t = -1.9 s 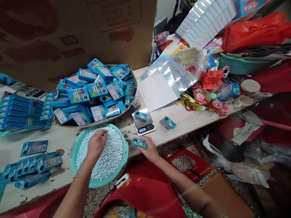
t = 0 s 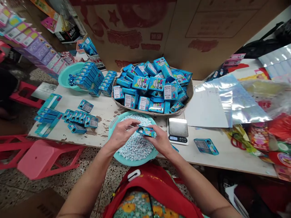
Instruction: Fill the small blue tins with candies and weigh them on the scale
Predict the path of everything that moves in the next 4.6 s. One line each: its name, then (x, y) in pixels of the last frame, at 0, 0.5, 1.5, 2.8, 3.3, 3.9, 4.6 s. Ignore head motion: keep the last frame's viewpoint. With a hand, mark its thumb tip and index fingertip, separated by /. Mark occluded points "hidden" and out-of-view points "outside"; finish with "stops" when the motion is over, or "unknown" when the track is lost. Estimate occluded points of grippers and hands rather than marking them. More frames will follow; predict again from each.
small blue candy tin: (146, 131) (128, 122) (108, 112) stops
small blue candy tin: (206, 146) (206, 146) (158, 131) (185, 126) (185, 126) (185, 126) (185, 123)
right hand: (146, 136)/(147, 128) (190, 134)/(208, 128) (156, 134)/(158, 126) (186, 125)/(189, 121) (201, 148)/(203, 145) (198, 164)/(198, 161) (184, 125)/(187, 120)

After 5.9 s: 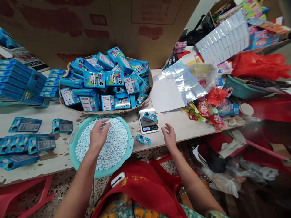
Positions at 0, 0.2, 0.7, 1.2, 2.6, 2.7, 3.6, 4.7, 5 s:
small blue candy tin: (143, 140) (143, 140) (143, 140) (145, 141) (120, 134) (120, 133) (119, 136) (148, 118) (148, 118)
small blue candy tin: (149, 117) (149, 117) (152, 116) (133, 117) (106, 135) (106, 134) (104, 134) (51, 147) (51, 147)
left hand: (110, 123)/(109, 120) (126, 117)/(125, 114) (151, 118)/(155, 107) (133, 122)/(133, 112) (88, 130)/(94, 128) (88, 130)/(95, 128) (99, 141)/(99, 129) (114, 133)/(110, 129) (107, 129)/(105, 132)
right hand: (162, 129)/(166, 124) (167, 141)/(168, 138) (168, 150)/(169, 146) (144, 147)/(147, 135) (109, 143)/(113, 132) (110, 142)/(113, 132) (112, 140)/(115, 129) (157, 120)/(161, 113) (164, 121)/(166, 119)

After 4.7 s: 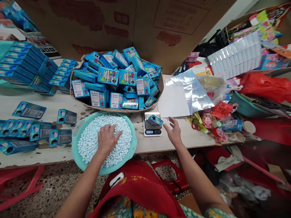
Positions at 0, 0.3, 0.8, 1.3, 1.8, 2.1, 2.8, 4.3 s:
small blue candy tin: (154, 121) (154, 121) (154, 121) (127, 131) (123, 132) (152, 124) (158, 120) (158, 120)
small blue candy tin: (108, 76) (108, 76) (108, 76) (108, 76) (108, 76) (108, 76) (108, 76) (149, 143)
left hand: (120, 132)/(116, 126) (114, 126)/(112, 129) (98, 119)/(101, 123) (102, 114)/(106, 124) (94, 114)/(102, 124) (107, 118)/(104, 116) (118, 88)/(115, 69) (147, 118)/(148, 116)
right hand: (164, 124)/(169, 118) (171, 127)/(173, 125) (167, 124)/(166, 120) (127, 137)/(129, 127) (120, 138)/(122, 128) (150, 127)/(154, 121) (164, 126)/(172, 120) (146, 147)/(151, 141)

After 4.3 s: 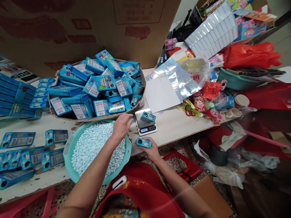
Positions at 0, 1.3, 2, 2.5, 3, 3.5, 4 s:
small blue candy tin: (147, 117) (111, 135) (76, 142) (39, 138) (37, 141) stops
small blue candy tin: (144, 143) (122, 156) (133, 147) (138, 143) (141, 139) (107, 149) (89, 170)
left hand: (132, 120)/(133, 117) (95, 139)/(97, 135) (65, 150)/(62, 140) (40, 137)/(30, 140) (97, 144)/(90, 140) (85, 144)/(88, 148) (50, 165)/(59, 167)
right hand: (140, 148)/(144, 140) (105, 144)/(105, 135) (95, 142)/(98, 125) (138, 146)/(141, 135) (138, 140)/(141, 133) (102, 158)/(109, 145) (85, 179)/(86, 165)

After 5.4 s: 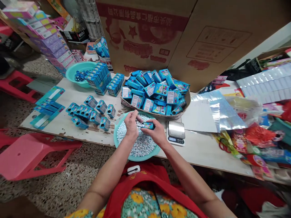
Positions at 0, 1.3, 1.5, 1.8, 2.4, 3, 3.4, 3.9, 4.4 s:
small blue candy tin: (148, 125) (160, 129) (157, 131) (148, 132) (148, 130) (146, 128) (147, 128) (181, 129) (183, 126)
small blue candy tin: (161, 89) (161, 89) (161, 89) (161, 89) (161, 89) (161, 89) (161, 89) (161, 89) (159, 99)
left hand: (138, 110)/(138, 116) (146, 123)/(145, 124) (142, 118)/(140, 121) (141, 112)/(140, 116) (141, 107)/(142, 113) (146, 106)/(145, 110) (151, 107)/(148, 111) (157, 99)/(160, 92) (166, 105)/(164, 90)
right hand: (142, 128)/(145, 122) (160, 129)/(163, 124) (157, 130)/(160, 125) (146, 132)/(149, 126) (146, 128)/(150, 122) (146, 125)/(150, 120) (149, 126)/(152, 120) (184, 126)/(186, 124) (188, 124)/(195, 118)

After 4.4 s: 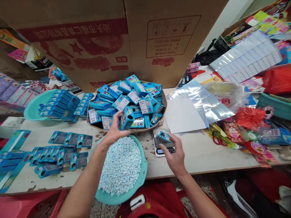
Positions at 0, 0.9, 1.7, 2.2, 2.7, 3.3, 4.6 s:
small blue candy tin: (127, 119) (134, 169) (119, 162) (119, 158) (119, 158) (119, 158) (129, 156)
left hand: (130, 130)/(123, 111) (120, 151)/(118, 151) (90, 154)/(94, 159) (92, 149)/(95, 156) (91, 146)/(96, 153) (92, 147)/(100, 151) (107, 148)/(109, 153)
right hand: (162, 145)/(168, 134) (126, 182)/(131, 167) (106, 173)/(108, 163) (106, 168)/(108, 158) (106, 166)/(108, 156) (106, 166)/(110, 155) (118, 166)/(122, 155)

